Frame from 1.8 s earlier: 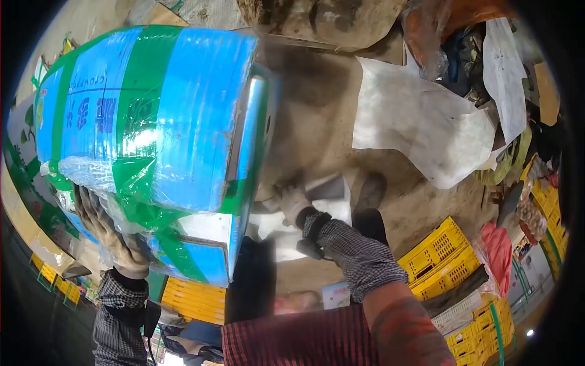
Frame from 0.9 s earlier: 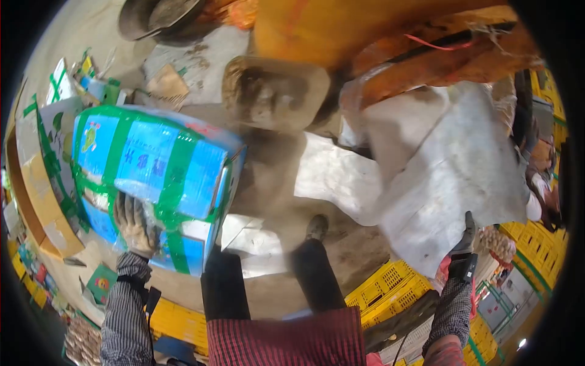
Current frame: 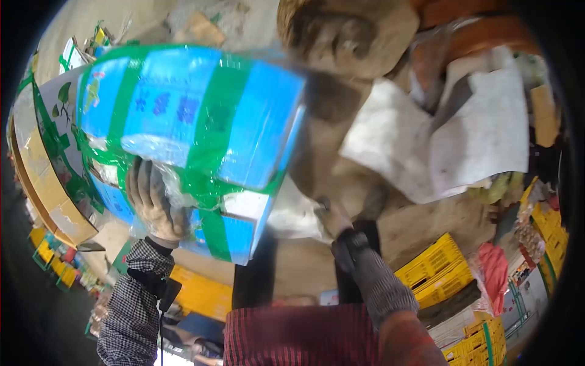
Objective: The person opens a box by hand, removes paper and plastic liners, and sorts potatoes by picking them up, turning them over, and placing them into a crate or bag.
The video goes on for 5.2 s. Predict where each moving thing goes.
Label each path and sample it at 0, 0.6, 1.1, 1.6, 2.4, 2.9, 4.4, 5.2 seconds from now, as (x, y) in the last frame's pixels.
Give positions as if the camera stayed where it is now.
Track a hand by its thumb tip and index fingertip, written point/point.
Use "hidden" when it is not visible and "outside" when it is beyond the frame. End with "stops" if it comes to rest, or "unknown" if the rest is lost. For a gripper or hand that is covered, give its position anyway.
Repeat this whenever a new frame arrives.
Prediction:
blue cardboard box with green tape: (187, 146) (91, 182) (82, 171) (101, 173) (191, 283) (278, 294) (374, 359) (386, 335)
white paper sheet: (297, 212) (478, 114) stops
left hand: (182, 204)/(154, 163) (172, 212)/(143, 179) (163, 263)/(155, 235) (210, 247)/(207, 230) (268, 318)/(270, 310) (325, 315)/(326, 307) (439, 338)/(434, 338) (400, 306)/(396, 305)
right hand: (319, 211)/(322, 200) (423, 242)/(431, 209) (193, 226)/(189, 199) (204, 241)/(213, 222) (280, 320)/(287, 309) (335, 327)/(341, 319) (398, 331)/(383, 324) (411, 333)/(409, 330)

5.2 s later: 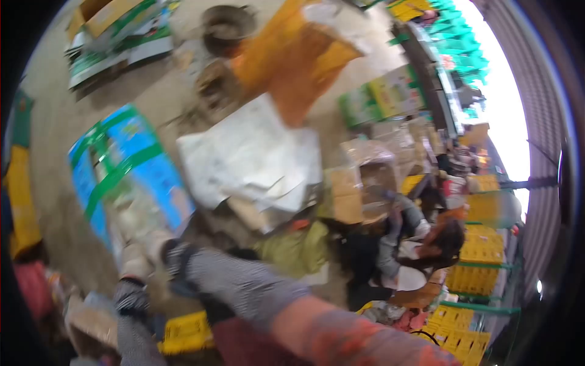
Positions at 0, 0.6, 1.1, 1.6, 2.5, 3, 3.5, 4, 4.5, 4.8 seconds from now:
blue cardboard box with green tape: (130, 183) (135, 198) (129, 190) (139, 194) (192, 251) (179, 250) (202, 257) stops
olive green woven sack: (294, 249) (294, 249) (294, 249) (294, 249) (294, 249) (294, 249) (304, 261) (310, 267) (329, 264) (326, 263)
left hand: (147, 255)/(144, 252) (185, 270)/(166, 255) (155, 255)/(148, 240) (165, 257)/(159, 250) (242, 290)/(236, 279) (232, 283)/(223, 275) (257, 283)/(255, 273) (309, 266)/(311, 258) (321, 269)/(322, 262) (312, 268)/(312, 260)
right hand: (144, 244)/(143, 245) (270, 290)/(267, 282) (174, 249)/(169, 242) (173, 256)/(169, 250) (252, 279)/(246, 276) (330, 250)/(333, 241) (306, 287)/(302, 283) (316, 287)/(313, 285) (346, 271)/(341, 264) (323, 257)/(325, 252)

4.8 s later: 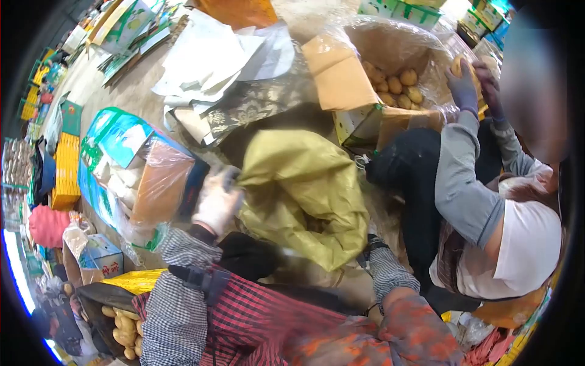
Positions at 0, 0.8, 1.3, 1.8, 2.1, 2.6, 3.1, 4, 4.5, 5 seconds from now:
blue cardboard box with green tape: (135, 172) (135, 172) (135, 172) (135, 172) (135, 172) (125, 168) (119, 170) (120, 168) (127, 177) (128, 170)
olive green woven sack: (302, 197) (289, 197) (301, 193) (310, 184) (308, 199) (315, 198) stops
left hand: (238, 186)/(238, 169) (239, 188)/(242, 173) (93, 290)/(91, 277) (104, 316)/(102, 307) (119, 253)/(109, 238) (125, 202)/(120, 194) (99, 212)/(94, 214) (127, 223)/(126, 218) (105, 222)/(104, 219) (122, 194)/(120, 188)
right hand: (352, 213)/(358, 205) (290, 261)/(295, 219) (331, 226)/(325, 226) (364, 209)/(356, 203) (360, 237)/(362, 222) (151, 186)/(132, 171) (115, 143)/(110, 140) (125, 158)/(118, 150) (120, 121)/(123, 115) (196, 97)/(189, 55)

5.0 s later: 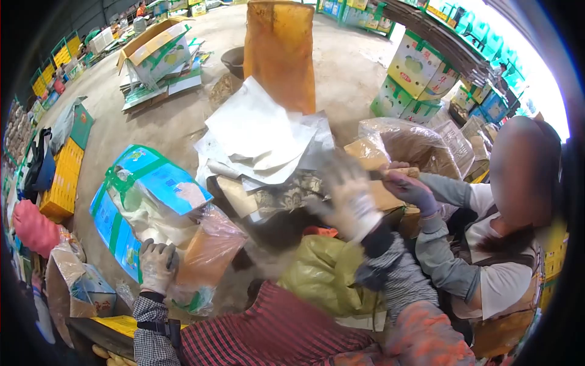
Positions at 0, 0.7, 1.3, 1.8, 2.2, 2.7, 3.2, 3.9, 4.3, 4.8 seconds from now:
blue cardboard box with green tape: (163, 224) (133, 237) (125, 235) (133, 235) (117, 241) (135, 234) (131, 237) (136, 232) (155, 229) (155, 229)
wooden-handled knife: (384, 174) (169, 179) (113, 196) (131, 182) (95, 278) (123, 182) (109, 212) (175, 217) (354, 242) hidden
cream paper liner sheet: (157, 220) (157, 220) (157, 220) (157, 220) (157, 220) (157, 220) (157, 220) (146, 233) (147, 232) (135, 243)
left hand: (173, 256)/(172, 249) (153, 282)/(149, 271) (136, 292)/(134, 282) (125, 288)/(121, 285) (121, 276)/(120, 278) (146, 264)/(139, 246) (145, 266)/(139, 252) (144, 262)/(143, 260) (140, 259)/(138, 259) (95, 264)/(90, 256)
right hand: (312, 201)/(317, 164) (142, 189)/(140, 186) (103, 194)/(103, 193) (124, 172)/(124, 174) (87, 263)/(93, 271) (117, 166)/(117, 171) (109, 223)/(100, 213) (171, 229)/(173, 223) (346, 250)/(347, 232) (336, 225)/(340, 206)

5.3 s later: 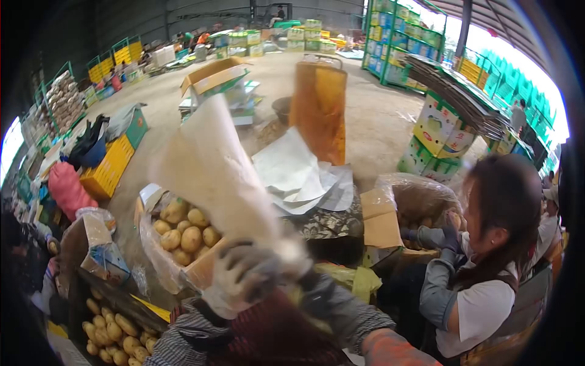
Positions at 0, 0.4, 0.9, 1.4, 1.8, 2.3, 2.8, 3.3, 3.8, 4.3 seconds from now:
blue cardboard box with green tape: (183, 238) (191, 221) (195, 208) (196, 211) (196, 216) (197, 223) stops
cream paper liner sheet: (219, 174) (370, 145) (344, 194) stops
clear plastic box liner: (174, 252) (174, 252) (174, 229) (192, 219) (192, 220) (199, 229) (195, 225) (200, 221) (193, 221) (192, 221)
left hand: (266, 272)/(268, 254) (207, 270)/(197, 255) (213, 269)/(205, 259) (213, 268)/(206, 260) (213, 269)/(208, 260) (211, 259)/(209, 256) (161, 193)/(159, 177) (158, 182)/(156, 182) (143, 203)/(138, 197) (164, 209)/(156, 196)
right hand: (275, 246)/(281, 219) (341, 193)/(348, 177) (202, 202)/(201, 179) (225, 173)/(224, 166) (205, 177)/(206, 173) (239, 196)/(239, 194) (224, 198)/(226, 178) (230, 193)/(229, 178) (229, 192)/(229, 178) (232, 193)/(234, 180)

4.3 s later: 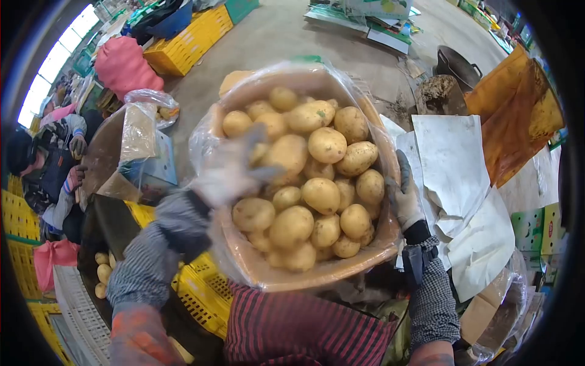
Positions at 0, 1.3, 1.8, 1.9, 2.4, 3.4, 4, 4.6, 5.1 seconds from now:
blue cardboard box with green tape: (300, 176) (302, 157) stops
clear plastic box liner: (297, 176) (302, 159) stops
large oval potato: (285, 157) (317, 338) (299, 294) (295, 285) (294, 329) (295, 310) (292, 310) (302, 311) (297, 306)
left hand: (256, 167)/(246, 128) outside outside/(327, 357) outside/(318, 345) outside/(257, 319) outside/(264, 309) outside/(257, 311) outside/(272, 308) (299, 365)/(273, 315)
right hand: (389, 177)/(401, 155) outside/(372, 352) (350, 306)/(351, 270) (350, 291)/(347, 263) outside/(340, 356) (342, 353)/(339, 320) (349, 350)/(341, 319) (348, 350)/(352, 320) (344, 344)/(344, 311)

